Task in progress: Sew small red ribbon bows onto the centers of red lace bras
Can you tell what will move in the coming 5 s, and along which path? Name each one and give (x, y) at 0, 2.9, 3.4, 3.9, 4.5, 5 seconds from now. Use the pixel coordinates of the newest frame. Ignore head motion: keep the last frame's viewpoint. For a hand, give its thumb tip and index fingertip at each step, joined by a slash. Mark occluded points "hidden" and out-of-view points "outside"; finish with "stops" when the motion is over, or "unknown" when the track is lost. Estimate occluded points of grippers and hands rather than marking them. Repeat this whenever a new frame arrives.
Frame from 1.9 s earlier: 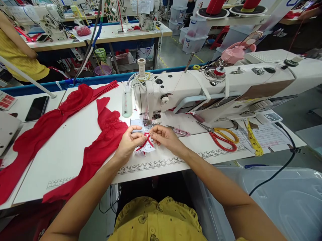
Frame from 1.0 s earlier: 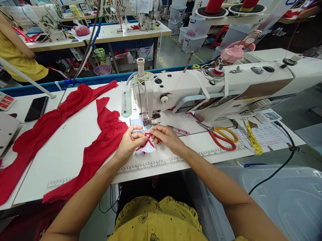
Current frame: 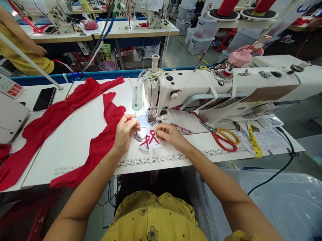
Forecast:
white fabric pieces with crossed red ribbon: (150, 140) (186, 117) hidden hidden (187, 115) (187, 115)
left hand: (138, 119)/(135, 117) (145, 124)/(143, 123) (143, 123)/(141, 122) (150, 132)/(148, 130) (119, 122)/(119, 121) (120, 130)/(120, 136)
right hand: (154, 131)/(155, 134) (186, 113)/(187, 115) (170, 115)/(166, 113) (175, 113)/(172, 113) (145, 144)/(141, 145) (128, 149)/(127, 145)

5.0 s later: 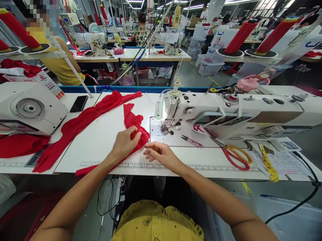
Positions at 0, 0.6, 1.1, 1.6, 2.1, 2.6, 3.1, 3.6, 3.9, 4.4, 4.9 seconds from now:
red lace bra: (132, 141) (160, 156) (161, 151) (161, 152) (160, 152) (159, 148) (159, 149) (160, 151) (161, 149) (153, 150) (150, 150)
right hand: (147, 150)/(145, 148) (180, 156)/(181, 159) (167, 155)/(162, 149) (165, 142)/(161, 143) (161, 139)/(163, 140) (169, 140)/(165, 140) (164, 141)/(163, 142) (162, 145)/(163, 146) (166, 143)/(165, 145) (161, 152)/(156, 147) (158, 148)/(153, 144)

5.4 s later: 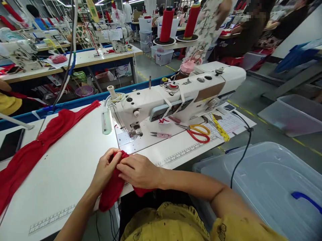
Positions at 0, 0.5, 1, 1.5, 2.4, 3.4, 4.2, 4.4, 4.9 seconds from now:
red lace bra: (118, 174) (103, 173) (88, 172) (93, 176) (98, 167) (102, 162) stops
right hand: (121, 171)/(121, 168) (157, 138)/(156, 134) (137, 153)/(132, 152) (100, 158)/(97, 153) (104, 149)/(111, 151) (108, 147)/(113, 149) stops

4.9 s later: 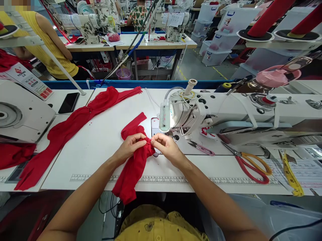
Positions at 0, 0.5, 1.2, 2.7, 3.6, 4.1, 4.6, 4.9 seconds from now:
pink thread snips: (201, 148) (201, 148) (201, 148) (160, 146) (160, 146) (160, 147) (160, 145) (160, 145)
left hand: (148, 141)/(148, 144) (147, 142)/(149, 144) (147, 142)/(148, 144) (151, 145)/(150, 147) (152, 146)/(151, 147) (152, 146)/(152, 147) (150, 142)/(150, 146) (150, 142)/(149, 146)
right hand: (149, 140)/(151, 143) (150, 141)/(151, 144) (150, 141)/(152, 145) (159, 149)/(163, 152) stops

